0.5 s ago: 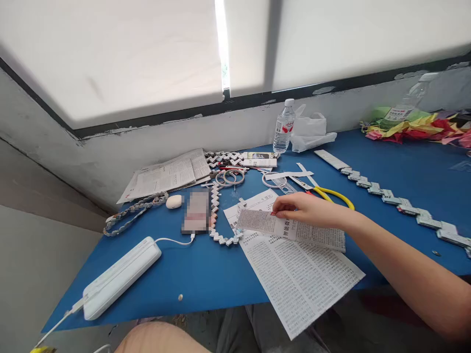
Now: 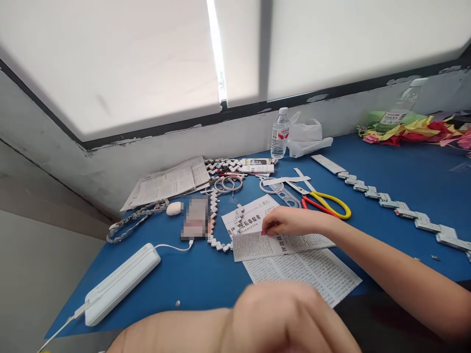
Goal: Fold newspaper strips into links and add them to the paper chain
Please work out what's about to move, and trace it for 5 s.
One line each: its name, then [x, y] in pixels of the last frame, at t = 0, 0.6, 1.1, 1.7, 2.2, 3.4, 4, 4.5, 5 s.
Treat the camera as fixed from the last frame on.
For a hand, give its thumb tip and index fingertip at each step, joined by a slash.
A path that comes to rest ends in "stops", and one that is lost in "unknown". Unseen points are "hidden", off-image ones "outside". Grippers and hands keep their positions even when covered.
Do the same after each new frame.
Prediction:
folded newspaper strip: [283, 243] [275, 249] [273, 247] [274, 247] [277, 245] [274, 260] stops
left hand: [333, 325]/[308, 325] [255, 241]/[257, 245] [240, 246]/[244, 250] [236, 250]/[237, 249] [233, 259]/[245, 244] [266, 254]/[267, 254] [246, 259]/[253, 259] [227, 264]/[232, 270] [218, 273]/[223, 281]
right hand: [270, 235]/[265, 239] [266, 240]/[263, 242] [287, 232]/[277, 234] [307, 233]/[290, 235] [319, 235]/[304, 233] [279, 242]/[281, 245] [279, 248]/[276, 251] [313, 245]/[299, 246] [320, 247]/[306, 246]

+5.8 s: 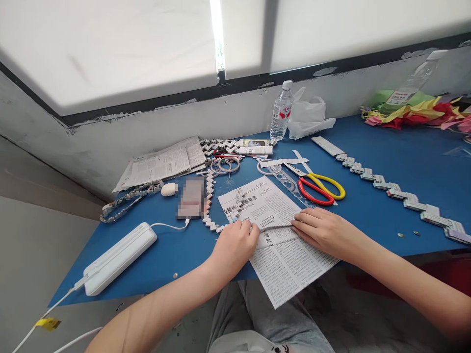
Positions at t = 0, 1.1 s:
left hand: [245, 234]/[248, 237] [230, 247]/[227, 254]
right hand: [297, 228]/[291, 231] [310, 213]/[302, 210]

